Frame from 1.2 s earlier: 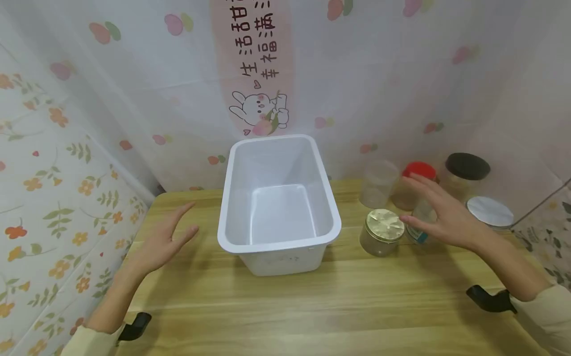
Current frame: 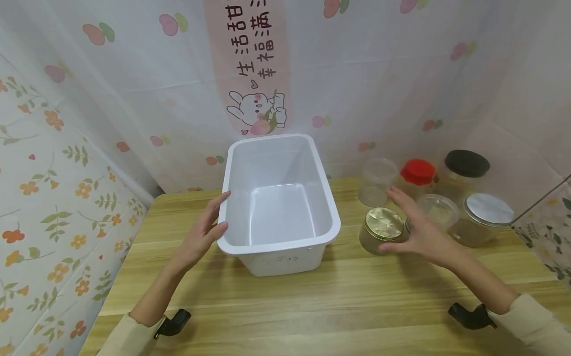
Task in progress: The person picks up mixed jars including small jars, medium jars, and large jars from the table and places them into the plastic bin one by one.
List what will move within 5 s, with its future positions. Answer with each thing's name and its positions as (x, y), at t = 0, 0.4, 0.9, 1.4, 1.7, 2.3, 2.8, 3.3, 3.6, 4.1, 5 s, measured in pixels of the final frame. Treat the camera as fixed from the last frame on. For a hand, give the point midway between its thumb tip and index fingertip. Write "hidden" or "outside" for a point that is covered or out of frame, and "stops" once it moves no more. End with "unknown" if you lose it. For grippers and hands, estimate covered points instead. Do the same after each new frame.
small clear jar with gold lid: (381, 231) (381, 231) (381, 230) (381, 229) (382, 228) (378, 226) (374, 223) (371, 218) (371, 217) (374, 213) (372, 201)
right hand: (386, 220) (382, 220) (387, 219) (384, 221) (384, 221) (380, 219) (376, 215) (373, 210) (373, 208) (375, 205) (372, 193)

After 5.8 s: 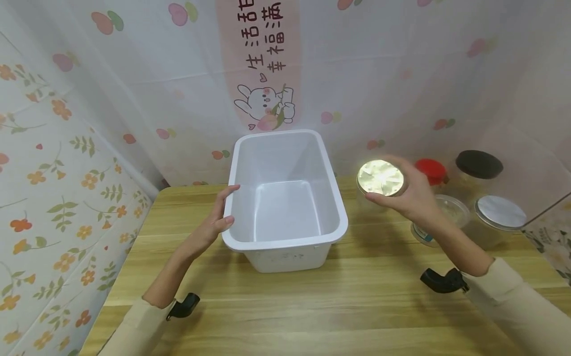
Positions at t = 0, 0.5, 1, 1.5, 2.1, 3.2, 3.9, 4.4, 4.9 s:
small clear jar with gold lid: (378, 185) (374, 175) (369, 167) (366, 160) (362, 152) (339, 143) (322, 141) (314, 143) (304, 148)
right hand: (377, 178) (369, 169) (367, 161) (363, 153) (360, 143) (334, 138) (317, 139) (307, 142) (297, 147)

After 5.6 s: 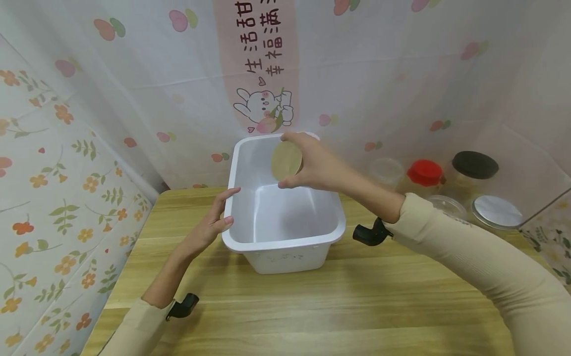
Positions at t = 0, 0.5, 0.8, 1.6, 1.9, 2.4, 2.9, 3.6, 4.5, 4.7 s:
small clear jar with gold lid: (288, 162) (268, 204) stops
right hand: (283, 162) (283, 169) (308, 167) (344, 174) (350, 179) (359, 184) (367, 185) (377, 182) (394, 183) (399, 183)

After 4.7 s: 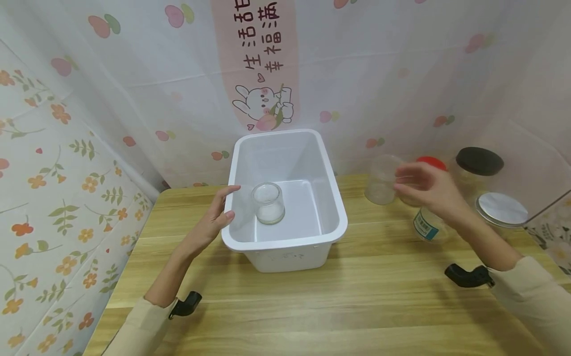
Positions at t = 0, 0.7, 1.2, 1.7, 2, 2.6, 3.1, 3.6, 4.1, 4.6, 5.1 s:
clear plastic jar with teal label: (434, 221) (434, 221) (434, 221) (434, 221) (434, 221) (434, 221) (428, 210) (423, 203) (410, 199) (402, 198) (399, 196)
right hand: (402, 181) (424, 181) (433, 186) (439, 195) (436, 199) (438, 203) (438, 205) (433, 198) (422, 194) (415, 191) (411, 189)

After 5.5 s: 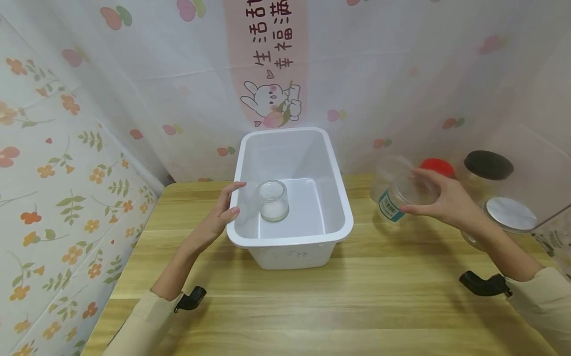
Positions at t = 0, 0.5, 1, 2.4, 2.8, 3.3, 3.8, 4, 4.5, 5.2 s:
clear plastic jar with teal label: (407, 196) (405, 194) (401, 191) (383, 182) (377, 180) (373, 177) (370, 172) (370, 170) (368, 160) (364, 148)
right hand: (413, 189) (411, 188) (408, 185) (386, 177) (381, 175) (378, 170) (372, 167) (370, 164) (369, 152) (363, 139)

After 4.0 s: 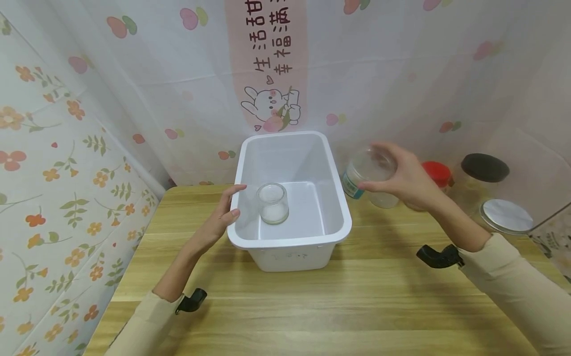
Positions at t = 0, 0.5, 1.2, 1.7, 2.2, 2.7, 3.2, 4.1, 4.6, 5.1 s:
clear plastic jar with teal label: (368, 172) (365, 163) (362, 151) (355, 147) (349, 141) (338, 139) (327, 142) (304, 153) (296, 169) (283, 222)
right hand: (368, 166) (366, 155) (361, 142) (352, 137) (346, 135) (334, 132) (321, 133) (300, 149) (292, 166) (288, 181)

